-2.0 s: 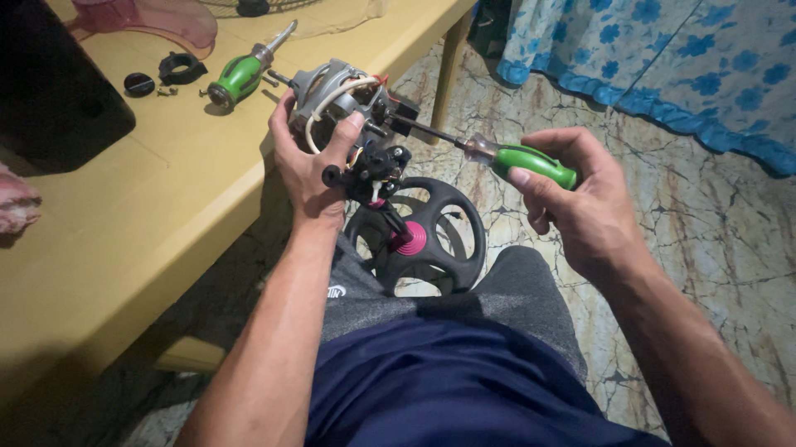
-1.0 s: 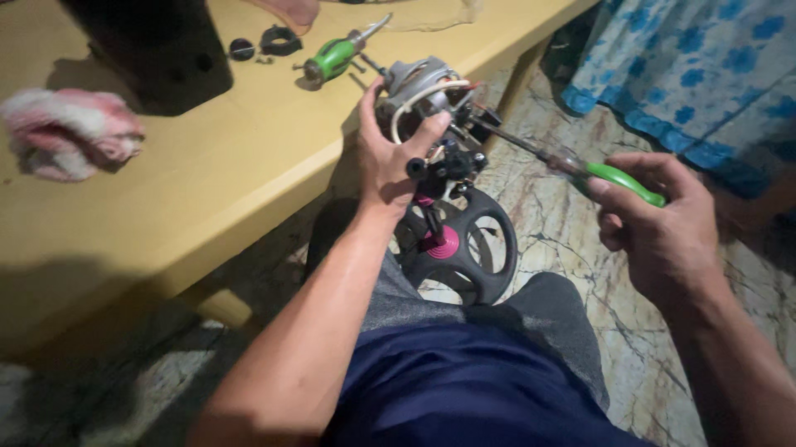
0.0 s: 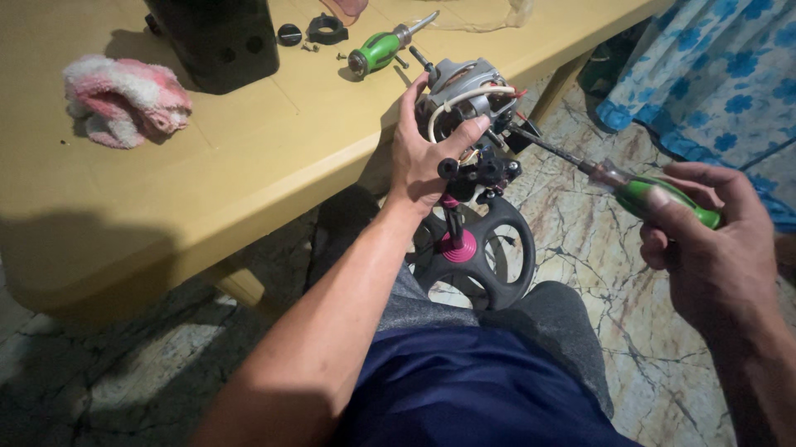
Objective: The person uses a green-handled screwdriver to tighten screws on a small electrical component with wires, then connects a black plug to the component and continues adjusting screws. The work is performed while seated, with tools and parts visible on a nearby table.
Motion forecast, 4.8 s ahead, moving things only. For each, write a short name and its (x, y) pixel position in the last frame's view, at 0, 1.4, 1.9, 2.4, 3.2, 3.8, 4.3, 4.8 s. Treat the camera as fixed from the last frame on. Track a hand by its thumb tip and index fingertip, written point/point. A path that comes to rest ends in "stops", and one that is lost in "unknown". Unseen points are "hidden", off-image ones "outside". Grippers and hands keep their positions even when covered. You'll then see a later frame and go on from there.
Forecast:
long green-handled screwdriver: (632, 190) (700, 267) (731, 322) (720, 324) (722, 319) (744, 325) (750, 324) (753, 320)
stand fan with exposed motor: (473, 120) (594, 139) (667, 182) (687, 193) (687, 192) (686, 192) (688, 193) (694, 201)
left hand: (480, 127)/(428, 75) (610, 143)/(576, 82) (683, 181)/(668, 124) (704, 193)/(688, 135) (702, 193)/(686, 133) (703, 194)/(684, 133) (705, 197)/(685, 133) (720, 200)/(731, 131)
right hand: (656, 197)/(676, 174) (715, 280)/(730, 271) (743, 334)/(757, 332) (704, 332)/(734, 331) (720, 332)/(734, 327) (783, 339)/(777, 343) (769, 333)/(779, 341) (745, 336)/(777, 337)

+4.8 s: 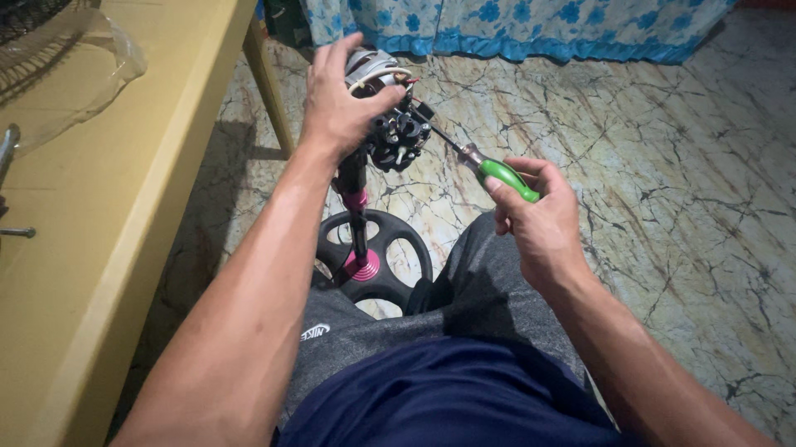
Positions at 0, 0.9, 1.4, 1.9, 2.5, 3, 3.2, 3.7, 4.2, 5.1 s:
long green-handled screwdriver: (486, 168) (486, 162) (489, 158) (495, 166) (485, 179) (472, 186) (469, 188) (477, 204) (441, 185) (374, 244)
stand fan with exposed motor: (388, 109) (390, 110) (399, 108) (379, 118) (369, 115) (363, 118) (359, 118) (358, 120) (368, 118) (351, 108)
left hand: (399, 97)/(356, 37) (390, 97)/(376, 35) (418, 77)/(425, 43) (399, 101)/(424, 83) (421, 141)/(411, 131) (425, 112)/(429, 107) (399, 99)/(406, 71) (392, 80)/(373, 58) (330, 64)/(323, 83) (353, 137)/(385, 168)
right hand: (491, 185)/(506, 164) (492, 170)/(503, 154) (491, 170)/(501, 150) (506, 180)/(510, 155) (495, 192)/(497, 168) (481, 200)/(485, 176) (480, 202)/(485, 180) (489, 217)/(488, 198) (468, 193)/(448, 179) (399, 122)/(394, 130)

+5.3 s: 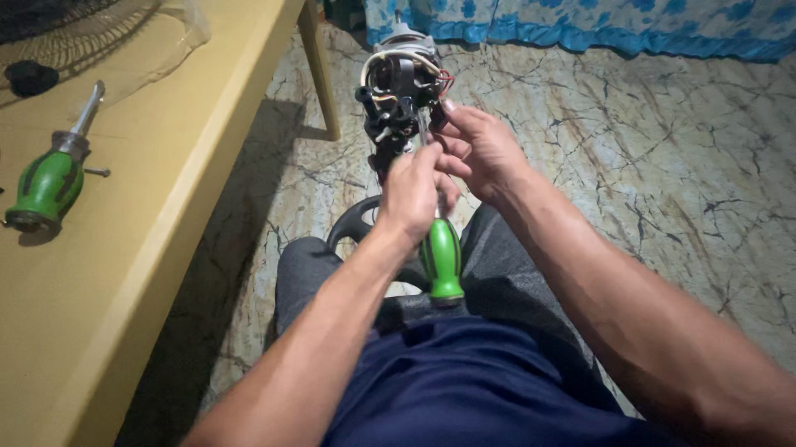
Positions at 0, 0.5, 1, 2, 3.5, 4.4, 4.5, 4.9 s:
long green-handled screwdriver: (439, 233) (446, 224) (442, 241) (433, 233) (427, 201) (424, 204) (425, 204) (418, 207)
stand fan with exposed motor: (403, 93) (399, 92) (401, 93) (399, 91) (387, 93) stops
left hand: (435, 142)/(463, 152) (447, 150)/(463, 171) (447, 189)/(460, 187) (434, 177)/(447, 170) (411, 167)/(438, 159) (406, 168)/(436, 159) (407, 169)/(437, 159) (405, 173)/(438, 183)
right hand: (451, 103)/(445, 114) (445, 104)/(437, 93) (444, 103)/(438, 89) (445, 105)/(437, 92) (431, 106)/(427, 86) stops

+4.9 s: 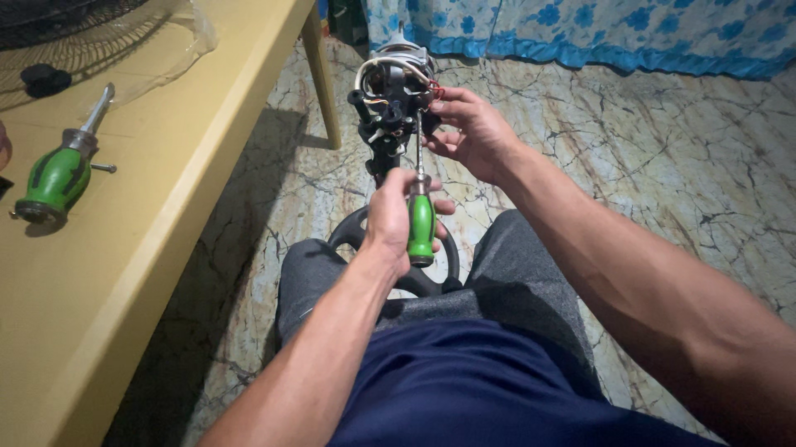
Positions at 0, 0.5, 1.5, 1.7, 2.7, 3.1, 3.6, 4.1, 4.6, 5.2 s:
long green-handled screwdriver: (420, 206) (418, 202) (426, 197) (427, 197) (418, 199) (417, 195) (416, 194) (417, 198) (416, 201) (415, 188)
left hand: (408, 172)/(440, 184) (403, 175)/(451, 182) (411, 171)/(444, 177) (423, 161)/(426, 179) (407, 177)/(436, 190) (417, 168)/(421, 183) (417, 165)/(425, 180) (420, 170)/(424, 182) (403, 179)/(430, 186) (407, 163)/(424, 170)

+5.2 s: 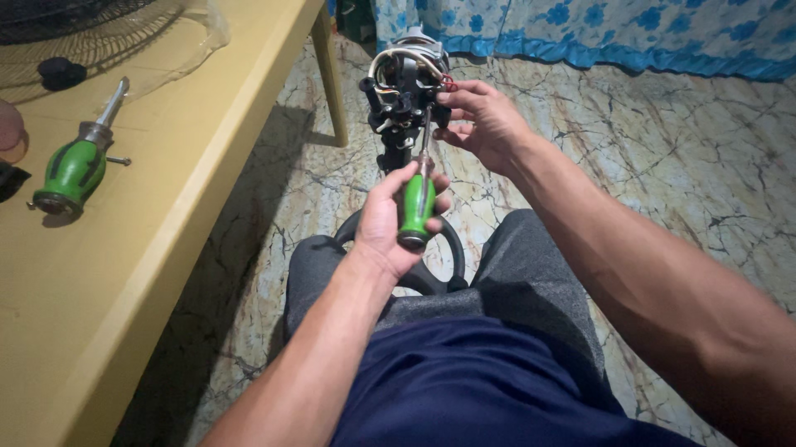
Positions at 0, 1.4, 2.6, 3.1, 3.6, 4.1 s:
left hand: (413, 161)/(430, 168) (406, 164)/(446, 180) (418, 156)/(438, 179) (414, 160)/(449, 170) (426, 159)/(446, 181) (422, 164)/(442, 184)

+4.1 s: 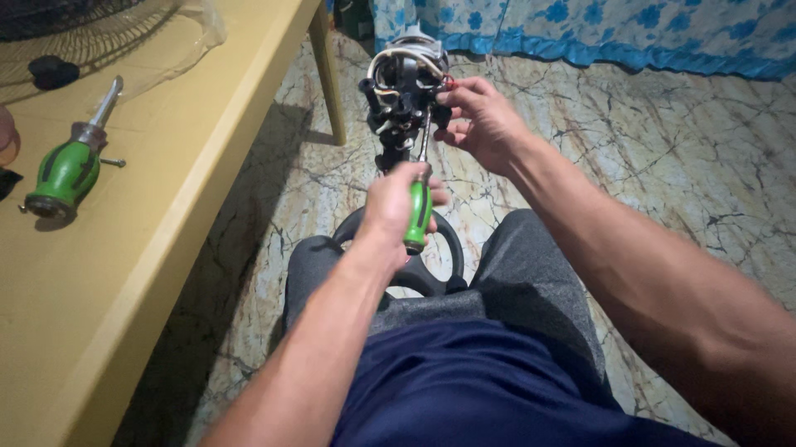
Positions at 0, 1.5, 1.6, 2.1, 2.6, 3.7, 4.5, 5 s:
long green-handled screwdriver: (419, 192) (412, 194) (417, 192) (426, 192) (428, 189) (425, 213) (465, 160) (483, 194)
stand fan with exposed motor: (404, 88) (401, 90) (401, 89) (400, 87) (401, 85) (412, 83) (412, 83) (428, 87)
left hand: (421, 164)/(441, 184) (405, 166)/(440, 181) (409, 169)/(443, 176) (416, 162)/(440, 179) (424, 162)/(435, 180) (430, 190)/(432, 202) (428, 101)/(421, 94) (426, 80)/(418, 19)
right hand: (441, 99)/(448, 88) (440, 97)/(446, 87) (441, 98)/(447, 87) (439, 97)/(447, 88) (440, 95)/(447, 86) (467, 108)/(455, 116) (488, 157)/(460, 173) (495, 198)/(484, 215)

